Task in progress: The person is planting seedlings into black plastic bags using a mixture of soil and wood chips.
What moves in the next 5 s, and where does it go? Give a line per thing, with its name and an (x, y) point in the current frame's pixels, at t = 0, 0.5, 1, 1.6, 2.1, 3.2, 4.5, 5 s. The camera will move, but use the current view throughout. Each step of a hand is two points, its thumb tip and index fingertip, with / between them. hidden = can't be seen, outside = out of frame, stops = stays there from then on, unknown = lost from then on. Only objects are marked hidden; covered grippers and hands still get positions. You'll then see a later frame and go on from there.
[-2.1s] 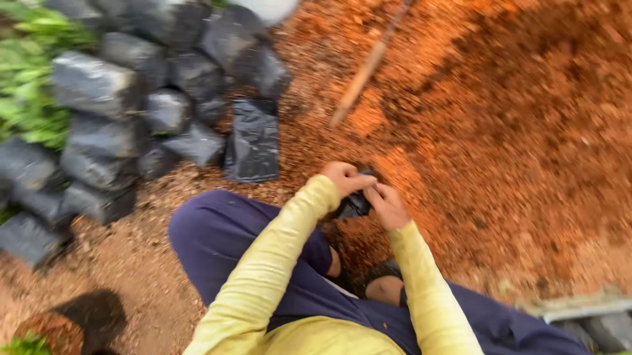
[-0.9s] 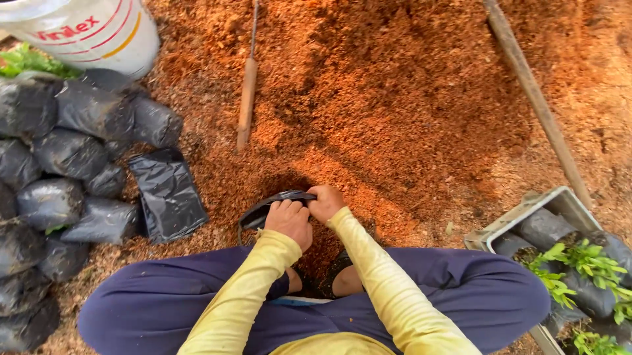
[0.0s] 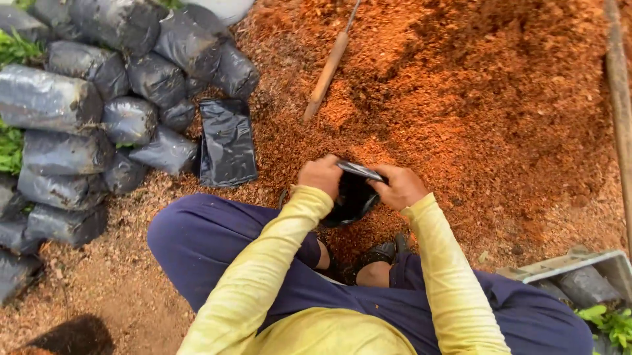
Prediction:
black plastic planting bag: (350, 194) (325, 128) (264, 136) (248, 139) (320, 166) (339, 172) (331, 176) (336, 174)
left hand: (335, 174)/(337, 173) (311, 112)/(311, 95) (240, 125)/(241, 112) (227, 139)/(227, 126) (299, 165)/(298, 146) (324, 190)/(314, 160) (336, 205)/(311, 158) (336, 191)/(310, 155)
right hand: (371, 183)/(366, 171) (372, 172)/(377, 147) (346, 247)/(345, 245) (303, 187)/(293, 176) (370, 207)/(348, 192) (376, 199)/(388, 161) (326, 126)/(311, 111) (377, 224)/(367, 187)

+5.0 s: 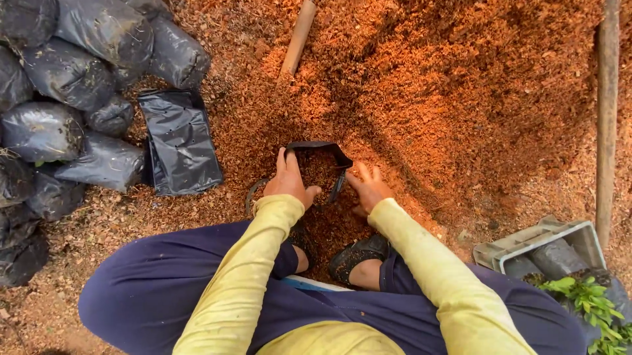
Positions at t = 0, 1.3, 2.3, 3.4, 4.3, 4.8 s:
black plastic planting bag: (318, 173) (311, 173) (313, 170) (313, 164) (310, 160) (299, 166)
left hand: (318, 194)/(287, 150) (300, 188)/(290, 152) (309, 181)/(293, 157) (295, 185)/(283, 147) (322, 193)/(326, 179) (299, 163)/(276, 141)
right hand: (358, 217)/(347, 176) (324, 168)/(315, 159) (349, 170)/(351, 139) (345, 180)/(352, 155) (342, 214)/(358, 184) (316, 172)/(314, 156)

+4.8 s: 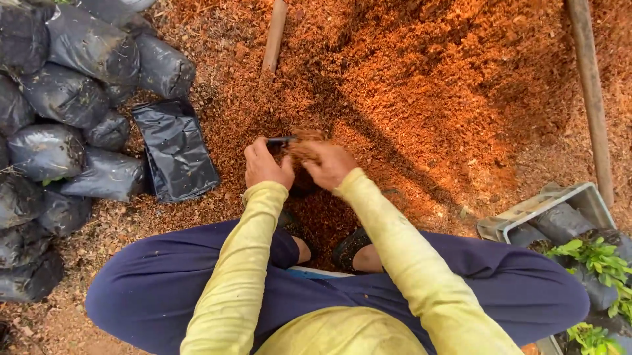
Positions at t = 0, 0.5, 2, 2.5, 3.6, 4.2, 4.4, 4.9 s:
black plastic planting bag: (288, 163) (312, 172) (313, 168) (298, 171) (297, 184) (289, 172) (288, 168) (278, 165)
left hand: (287, 160)/(263, 142) (293, 156)/(287, 138) (298, 141)/(291, 141) (272, 175)/(274, 158) (284, 155)/(280, 154) (283, 176)/(275, 175) (287, 192)/(275, 179) (259, 175)/(251, 151)
right hand: (305, 167)/(302, 152) (443, 163)/(457, 166) (346, 188)/(339, 166) (320, 185)/(314, 161) (326, 172)/(305, 160) (337, 180)/(340, 153) (298, 182)/(288, 160) (311, 173)/(307, 155)

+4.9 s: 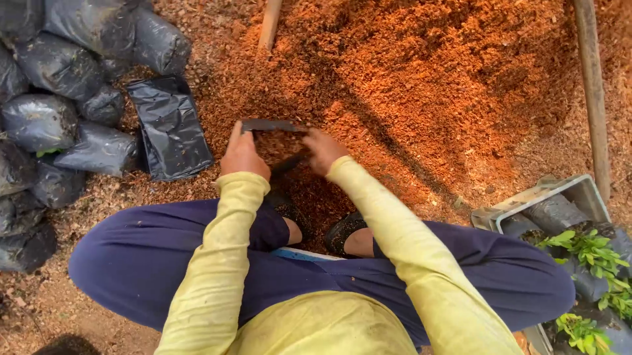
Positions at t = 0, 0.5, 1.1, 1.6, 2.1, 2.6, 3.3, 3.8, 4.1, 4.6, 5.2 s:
black plastic planting bag: (275, 148) (298, 157) (293, 163) (303, 159) (308, 164) (313, 162) (319, 157) (311, 162) (326, 170) (315, 162) (316, 165)
left hand: (254, 157)/(247, 133) (278, 166)/(268, 139) (278, 175)/(268, 138) (282, 171)/(272, 136) (289, 180)/(280, 143) (276, 185)/(283, 179) (295, 192)/(301, 183) (303, 196)/(305, 187) (295, 181)/(300, 174) (307, 193)/(308, 174) (280, 183)/(289, 175)
right hand: (307, 158)/(303, 141) (342, 149)/(343, 147) (298, 168)/(290, 153) (338, 154)/(337, 154) (314, 170)/(304, 167) (347, 149)/(352, 148) (318, 174)/(319, 170) (336, 137)/(343, 132) (360, 145)/(354, 139) (327, 157)/(326, 155) (349, 157)/(357, 153)

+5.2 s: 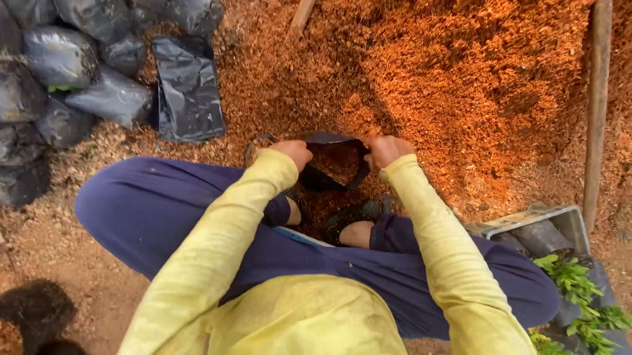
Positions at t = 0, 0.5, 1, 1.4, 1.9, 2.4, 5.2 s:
black plastic planting bag: (334, 163) (322, 167) (339, 155) (344, 162) (349, 164) (351, 158) (346, 168)
left hand: (296, 173)/(306, 168) (313, 194)/(321, 183) (323, 185)/(331, 174) (335, 197)/(341, 194) (324, 167)/(315, 156) (339, 167)/(320, 145) (325, 89)/(319, 81)
right hand: (367, 160)/(376, 157) (346, 153)/(350, 141) (348, 172)/(336, 161) (350, 183)/(351, 175) (374, 158)/(390, 150) (365, 151)/(369, 145) (581, 221)/(589, 226)

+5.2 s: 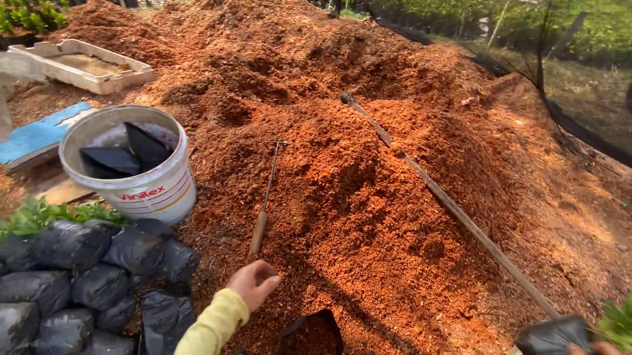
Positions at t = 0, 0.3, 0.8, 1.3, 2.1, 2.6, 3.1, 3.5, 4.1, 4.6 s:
green seedling in small black bag: (563, 337) (387, 277) (282, 295) (294, 303) (302, 317) (300, 320) (297, 316) (281, 306) (295, 307) (295, 311)
left hand: (278, 281)/(274, 277) (314, 305)/(299, 279) (296, 322)/(266, 284) (303, 330)/(276, 287) (301, 334)/(287, 292) (300, 339)/(287, 294) (295, 344)/(285, 295) (283, 337)/(265, 295) (291, 327)/(279, 288) (283, 333)/(285, 294)
right hand: (552, 328)/(564, 331) (396, 282)/(399, 278) (279, 318)/(282, 310) (314, 294)/(310, 281) (328, 304)/(321, 306) (321, 307)/(320, 297) (325, 303)/(320, 297) (351, 291)/(348, 289) (379, 294)/(364, 289) (307, 294)/(306, 290)

